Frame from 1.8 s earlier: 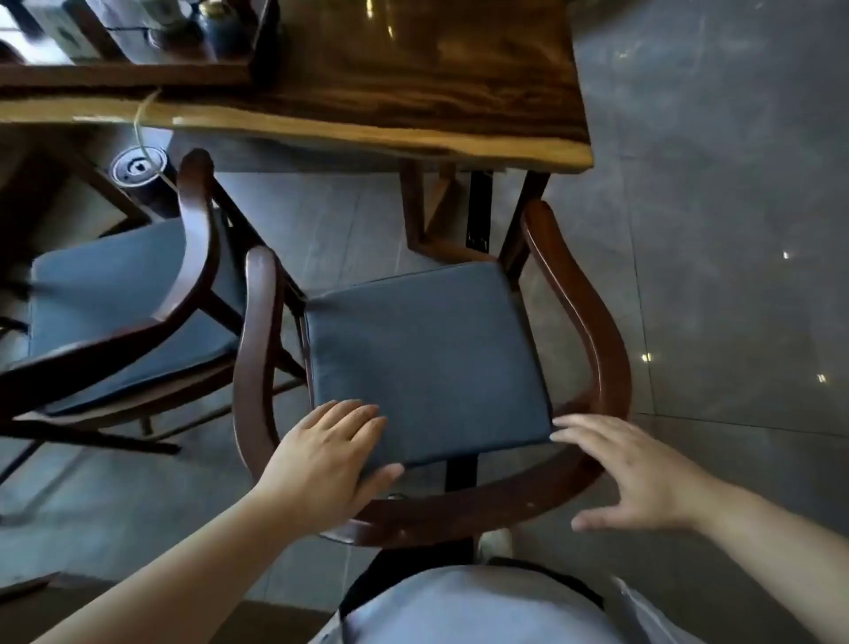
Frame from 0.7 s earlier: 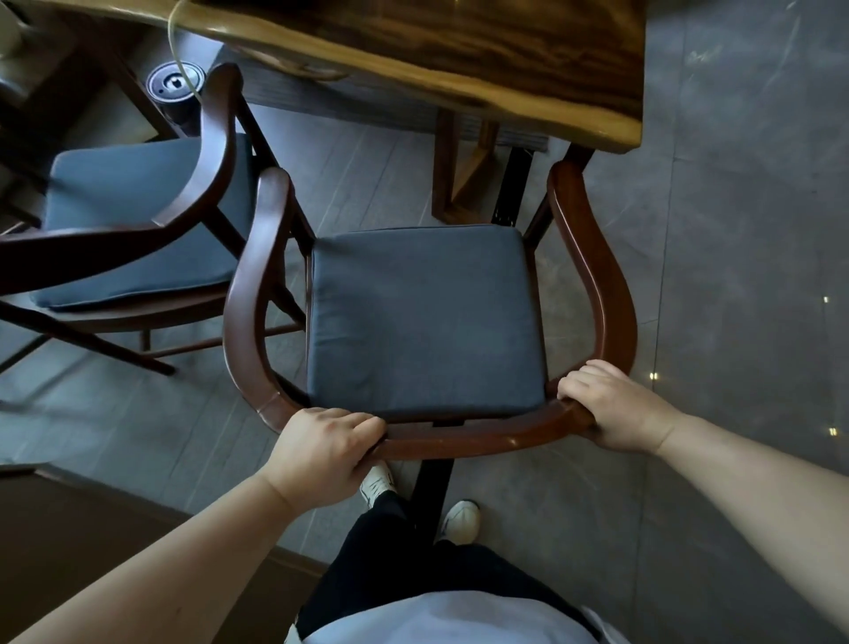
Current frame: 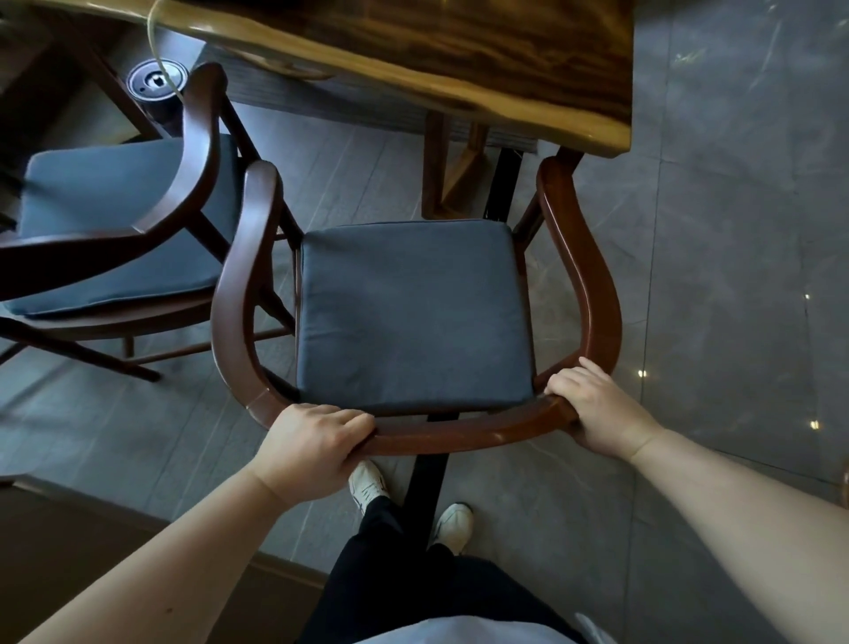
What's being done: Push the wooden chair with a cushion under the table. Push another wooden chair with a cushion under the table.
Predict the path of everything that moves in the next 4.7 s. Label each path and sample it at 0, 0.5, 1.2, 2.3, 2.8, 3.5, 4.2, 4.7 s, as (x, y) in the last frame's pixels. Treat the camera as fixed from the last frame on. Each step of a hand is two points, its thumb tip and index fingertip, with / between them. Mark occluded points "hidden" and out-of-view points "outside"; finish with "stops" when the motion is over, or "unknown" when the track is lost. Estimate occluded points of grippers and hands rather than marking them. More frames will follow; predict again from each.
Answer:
wooden armchair with blue cushion: (415, 321) (410, 310) (400, 290) (409, 274) stops
wooden armchair with blue cushion: (122, 232) (122, 232) (122, 232) (122, 232) (122, 232) (122, 232) (117, 222) (108, 210)
left hand: (367, 447)/(361, 440) (362, 423)/(357, 416) (333, 387)/(332, 371) (262, 375)/(238, 324) (4, 327)/outside outside outside outside
right hand: (561, 421)/(550, 402) (549, 402)/(543, 382) (521, 378)/(520, 360) (355, 369)/(331, 293) (144, 262)/(119, 203) (26, 247)/(21, 203) (59, 284)/(46, 253) (21, 270)/(10, 249)

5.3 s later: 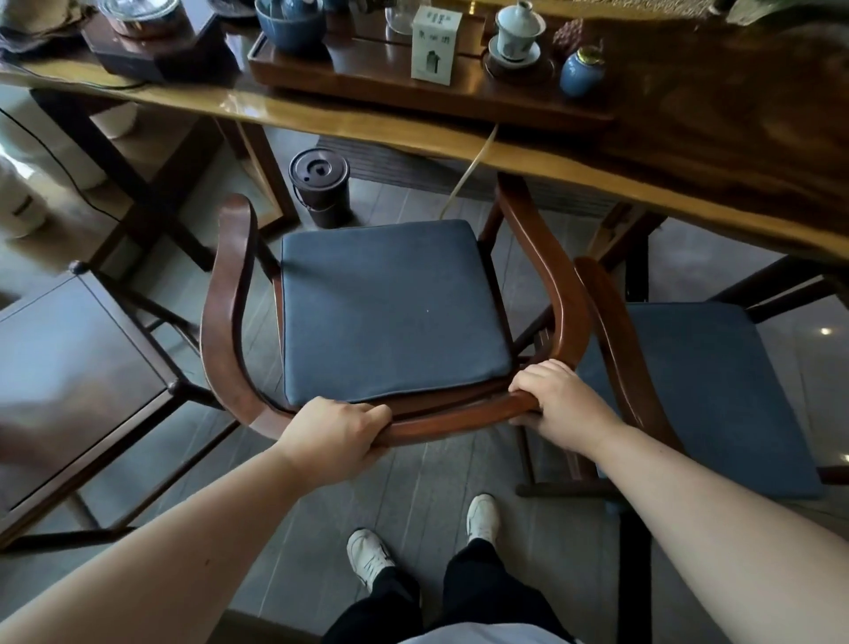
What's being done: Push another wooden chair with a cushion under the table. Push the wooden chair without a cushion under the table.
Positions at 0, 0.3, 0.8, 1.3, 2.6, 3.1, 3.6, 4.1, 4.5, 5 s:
wooden armchair with blue cushion: (394, 316) (401, 308) (400, 310) (399, 309) (359, 287) stops
left hand: (380, 443)/(363, 429) (368, 426)/(358, 408) (361, 440)/(353, 414) (378, 452)/(365, 398) outside outside outside outside outside outside
right hand: (520, 420)/(514, 396) (507, 416)/(507, 389) (505, 421)/(504, 395) (462, 453)/(466, 376) (101, 389)/(84, 342) outside outside outside outside outside

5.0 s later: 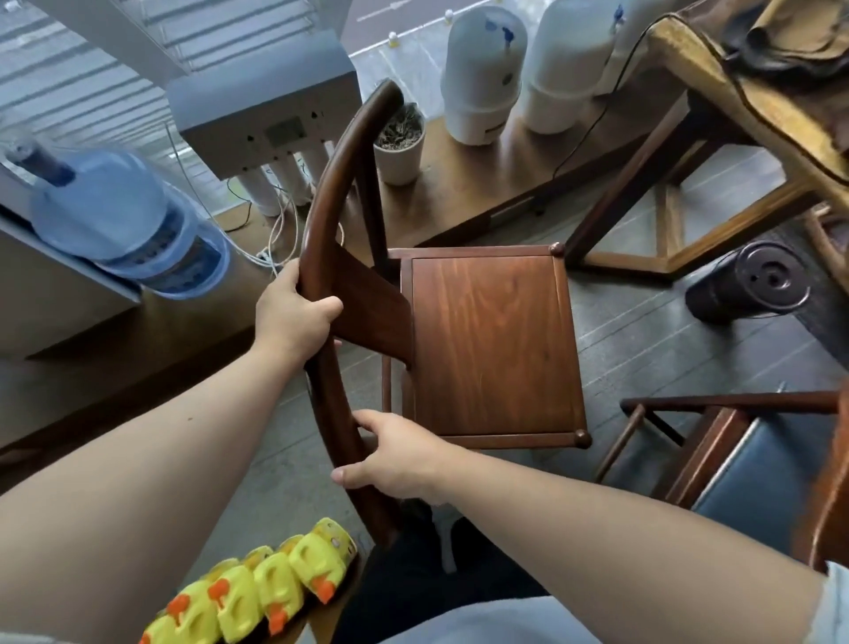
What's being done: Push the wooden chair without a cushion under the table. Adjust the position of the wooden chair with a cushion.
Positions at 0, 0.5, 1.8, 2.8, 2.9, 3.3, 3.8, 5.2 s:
wooden chair without cushion: (480, 345) (549, 340) (586, 323) (587, 310) (588, 313) (582, 316) (578, 324) (578, 310)
left hand: (340, 304)/(334, 274) (470, 288)/(459, 262) (521, 194)/(537, 200) (524, 183)/(537, 185) (528, 192)/(537, 193) (519, 212)/(531, 206) (505, 240)/(519, 238) outside
right hand: (327, 477)/(341, 414) (473, 449)/(468, 399) (551, 384)/(582, 385) (582, 376)/(597, 369) (584, 389)/(598, 378) (586, 409)/(603, 397) (608, 434)/(622, 433) outside

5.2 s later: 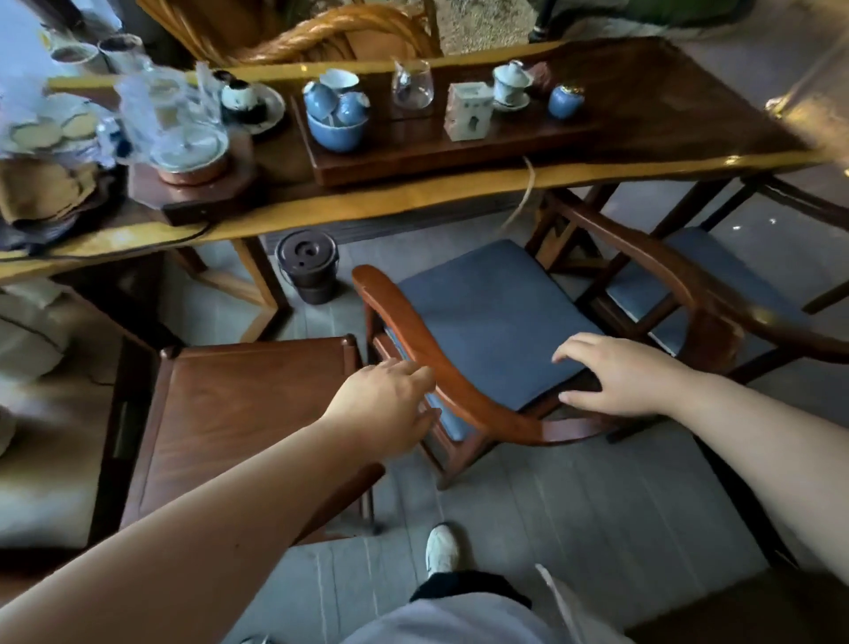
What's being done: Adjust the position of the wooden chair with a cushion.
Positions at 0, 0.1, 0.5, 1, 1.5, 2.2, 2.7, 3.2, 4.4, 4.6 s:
wooden armchair with blue cushion: (491, 332) (491, 332) (491, 332) (492, 332) (499, 336) (504, 335) (496, 308) stops
wooden chair without cushion: (239, 425) (239, 425) (239, 425) (239, 425) (239, 425) (239, 425) (239, 425) (239, 425) (267, 418) (277, 408)
left hand: (439, 405)/(431, 381) (475, 398)/(465, 375) (512, 422)/(509, 390) (523, 449)/(518, 409) (476, 419)/(479, 408) (588, 433)/(573, 417) (575, 379)/(559, 361) (438, 429)/(416, 406) (154, 563)/(163, 549) (182, 532)/(191, 520)
right hand: (559, 399)/(551, 364) (596, 393)/(588, 361) (672, 444)/(646, 389) (708, 389)/(689, 383) (656, 424)/(653, 406) (702, 412)/(687, 392) (669, 362)/(661, 342) (505, 417)/(487, 381) (315, 502)/(302, 481) (335, 477)/(320, 461)

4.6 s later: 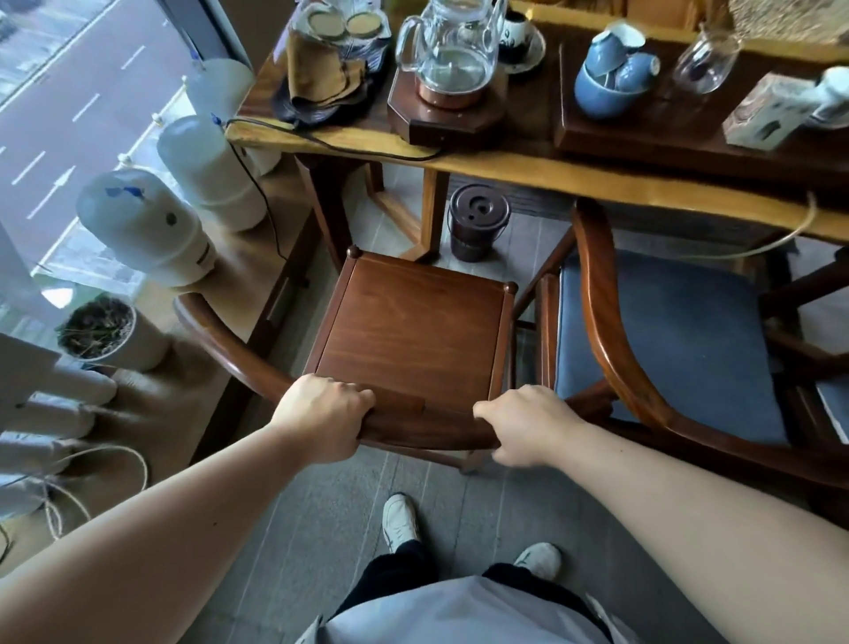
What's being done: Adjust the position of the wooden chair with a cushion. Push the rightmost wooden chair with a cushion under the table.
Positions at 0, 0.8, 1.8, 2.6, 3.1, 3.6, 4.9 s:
wooden armchair with blue cushion: (833, 392) (833, 392) (833, 392) (833, 392) (833, 392) (833, 392) outside
wooden chair without cushion: (411, 343) (431, 320) (422, 303) stops
left hand: (353, 421)/(358, 413) (391, 381)/(395, 374) (566, 389)/(551, 346) outside outside outside outside
right hand: (492, 444)/(479, 421) (526, 405)/(519, 393) (610, 422)/(613, 357) outside outside outside outside

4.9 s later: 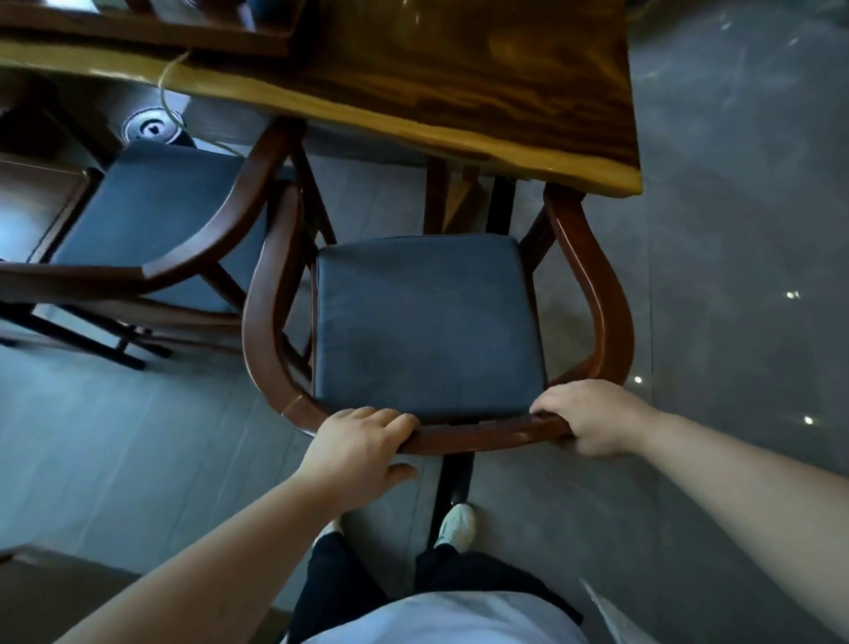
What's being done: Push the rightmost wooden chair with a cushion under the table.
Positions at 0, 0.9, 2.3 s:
wooden armchair with blue cushion: (430, 335) (413, 340) (409, 307)
left hand: (414, 475)/(406, 430) (366, 459)/(348, 450) (314, 390)/(301, 363)
right hand: (561, 437)/(533, 422) (517, 467)/(500, 454) (442, 416)/(444, 396)

